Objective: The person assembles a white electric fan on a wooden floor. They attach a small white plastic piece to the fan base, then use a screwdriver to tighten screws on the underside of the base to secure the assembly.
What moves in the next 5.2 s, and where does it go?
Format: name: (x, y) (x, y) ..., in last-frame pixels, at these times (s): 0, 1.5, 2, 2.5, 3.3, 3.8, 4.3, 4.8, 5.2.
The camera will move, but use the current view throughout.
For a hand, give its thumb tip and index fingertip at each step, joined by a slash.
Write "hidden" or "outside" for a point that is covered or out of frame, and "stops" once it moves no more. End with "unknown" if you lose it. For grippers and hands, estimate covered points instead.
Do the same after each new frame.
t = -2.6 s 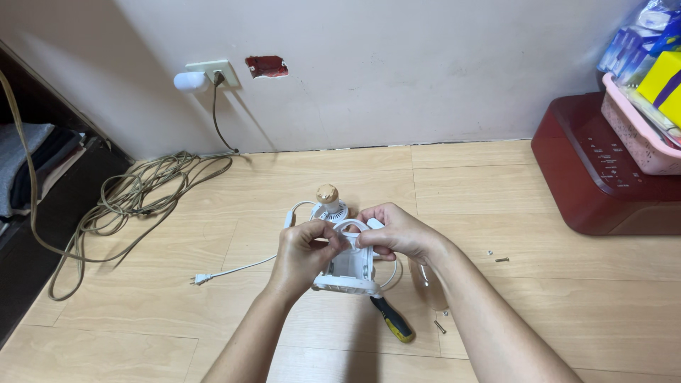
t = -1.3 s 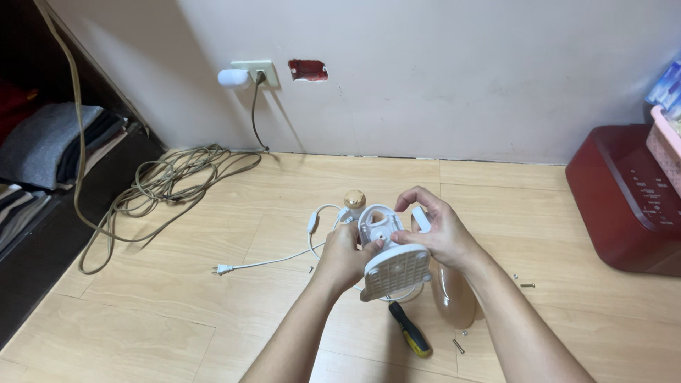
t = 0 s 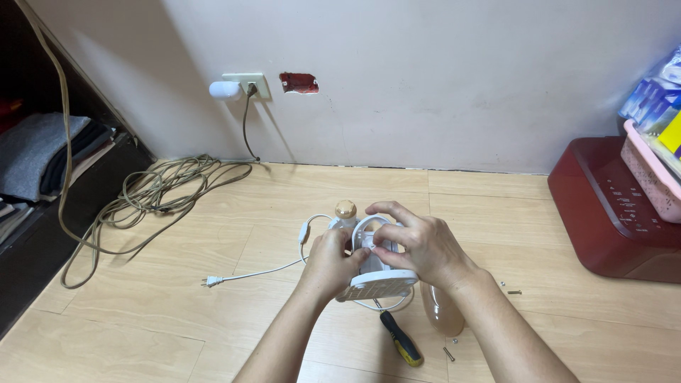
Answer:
white plastic fan clip base: (377, 263) (389, 288) (392, 307) (397, 319) (389, 304) (397, 283) (384, 283) (383, 262) (383, 258)
small white plastic joint piece: hidden (413, 257) (405, 253) (397, 253) (389, 234) (384, 228) (379, 222) (367, 196) (368, 197)
left hand: (365, 251)/(363, 242) (386, 285)/(378, 286) (382, 281)/(376, 275) (380, 284)/(373, 259) (378, 266)/(368, 250) (396, 266)/(388, 234) (376, 261)/(368, 239) (361, 231)/(355, 210) (356, 224)/(359, 206)
right hand: (373, 247)/(381, 245) (431, 250)/(421, 241) (425, 245)/(410, 231) (408, 247)/(395, 236) (411, 216)/(381, 212) (408, 238)/(368, 227) (394, 223)/(364, 217) (378, 229)/(381, 210) (385, 220)/(380, 203)

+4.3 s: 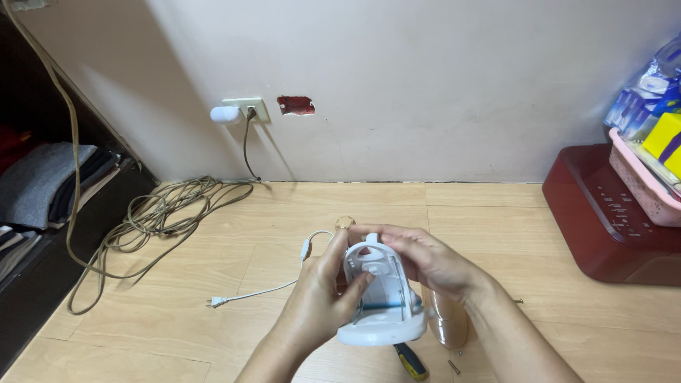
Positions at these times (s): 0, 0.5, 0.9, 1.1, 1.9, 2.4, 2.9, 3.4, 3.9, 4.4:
white plastic fan clip base: (379, 298) (376, 278) (376, 274) (368, 276) (334, 274) (324, 304) (330, 295) (317, 311) (309, 270) (319, 304)
small white plastic joint piece: (372, 238) (358, 215) (360, 215) (356, 223) (338, 240) (333, 266) (342, 265) (334, 263) (351, 271) hidden
left hand: (370, 277)/(362, 255) (354, 249)/(347, 229) (349, 241)/(351, 225) (349, 245)/(348, 233) (305, 256)/(320, 219) (332, 304)/(305, 222) (332, 323)/(308, 221) (306, 289)/(309, 272) (311, 288)/(308, 283) (305, 287)/(312, 267)
right hand: (387, 239)/(358, 234) (370, 246)/(372, 227) (378, 236)/(372, 221) (370, 242)/(367, 234) (352, 265)/(351, 246) (326, 298)/(348, 276) (356, 285)/(362, 274) (341, 300)/(345, 273) (345, 265)/(357, 294) (328, 252)/(350, 285)

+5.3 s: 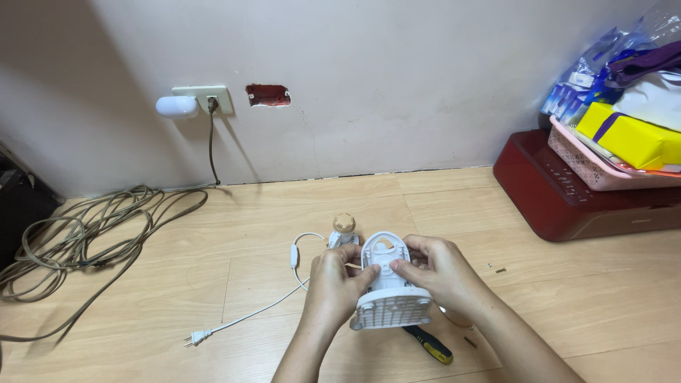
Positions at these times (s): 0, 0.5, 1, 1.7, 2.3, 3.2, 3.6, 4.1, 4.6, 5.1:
white plastic fan clip base: (387, 285) (391, 301) (391, 313) (404, 322) (391, 309) (389, 298) (387, 306) (278, 286) (279, 319) (293, 320)
small white plastic joint piece: hidden (381, 245) (382, 255) (406, 288) (405, 271) hidden hidden hidden hidden hidden
left hand: (376, 268)/(371, 256) (371, 273)/(370, 253) (369, 289)/(366, 269) (392, 315)/(392, 298) (382, 305)/(389, 283) (375, 279)/(370, 272) (373, 287)/(368, 272) (263, 279)/(256, 272) (260, 308)/(255, 303) (276, 310)/(272, 308)
right hand: (389, 261)/(391, 261) (392, 268)/(392, 255) (438, 259)/(403, 212) (414, 283)/(393, 266) (412, 283)/(393, 256) (391, 276)/(393, 273) (388, 286)/(389, 276) (442, 333)/(439, 329) (327, 324)/(308, 302) (326, 281)/(330, 277)

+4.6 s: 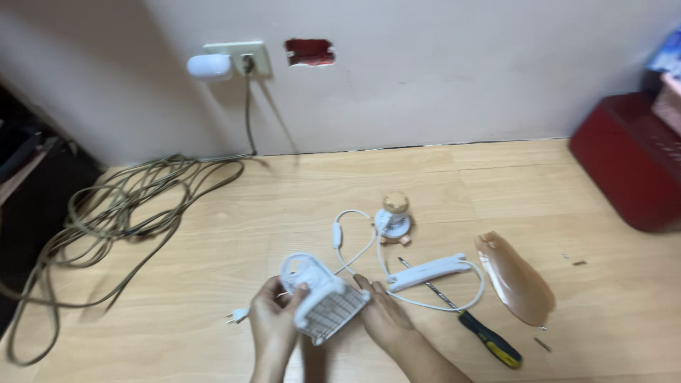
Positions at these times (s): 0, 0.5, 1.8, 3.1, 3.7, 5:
white plastic fan clip base: (322, 299) (340, 302) (425, 278) (415, 289) (387, 284) (370, 261)
black and yellow screwdriver: (481, 333) (481, 333) (481, 333) (481, 333) (492, 324) (424, 324)
left hand: (303, 287)/(297, 281) (321, 291)/(316, 288) (402, 263)/(393, 252) (391, 275)/(386, 271) (362, 273)/(364, 273) (347, 258)/(345, 255)
right hand: (372, 306)/(351, 282) (374, 262)/(378, 257) (423, 275)/(415, 265) (444, 239)/(442, 240) (493, 329)/(498, 323) (467, 355)/(445, 300)

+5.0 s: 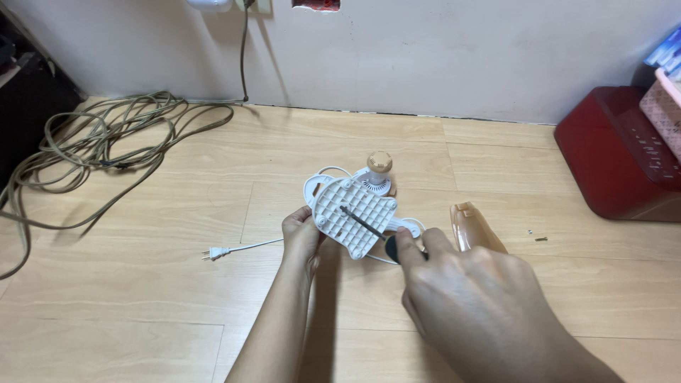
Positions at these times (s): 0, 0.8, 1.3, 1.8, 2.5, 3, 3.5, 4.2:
white plastic fan clip base: (350, 214) (353, 211) (333, 196) (338, 195) (340, 197) stops
black and yellow screwdriver: (396, 248) (397, 248) (427, 279) (426, 281) (426, 299) (417, 308) (417, 297) (426, 309)
left hand: (328, 207)/(327, 206) (331, 204)/(329, 201) (318, 190)/(311, 185) (320, 187)/(312, 182) (323, 187)/(315, 183) (326, 190)/(320, 187) (321, 189)/(311, 181) (323, 186)/(315, 179)
right hand: (430, 285)/(417, 240) (433, 282)/(413, 234) (427, 295)/(434, 263) (428, 295)/(432, 256) (426, 292)/(421, 288) (419, 299)/(407, 289) (407, 304)/(413, 279) (425, 296)/(414, 301)

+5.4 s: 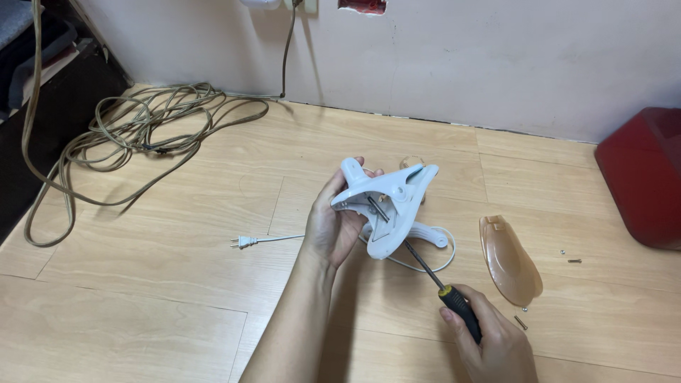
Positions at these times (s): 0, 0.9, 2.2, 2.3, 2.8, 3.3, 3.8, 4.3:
white plastic fan clip base: (387, 205) (383, 210) (389, 218) (402, 220) (374, 199) (416, 214) (447, 221) (454, 232)
small white plastic joint piece: (353, 172) (348, 178) (356, 173) (370, 176) (332, 180) (373, 187) (421, 182) (429, 194)
black and yellow screwdriver: (459, 307) (467, 310) (464, 318) (463, 317) (461, 346) (459, 336) stops
left hand: (338, 167)/(361, 159) (339, 179)/(354, 168) (343, 164)/(360, 166) (358, 165)/(373, 173) (319, 177)/(338, 171) (367, 191)/(374, 180) (404, 186)/(410, 174) (448, 203)/(433, 203)
right hand: (446, 310)/(457, 288) (449, 319)/(452, 296) (444, 317)/(452, 296) (445, 311)/(450, 290) (448, 345)/(449, 324) (423, 256)/(452, 207) (460, 227)/(479, 207) (480, 223)/(450, 204)

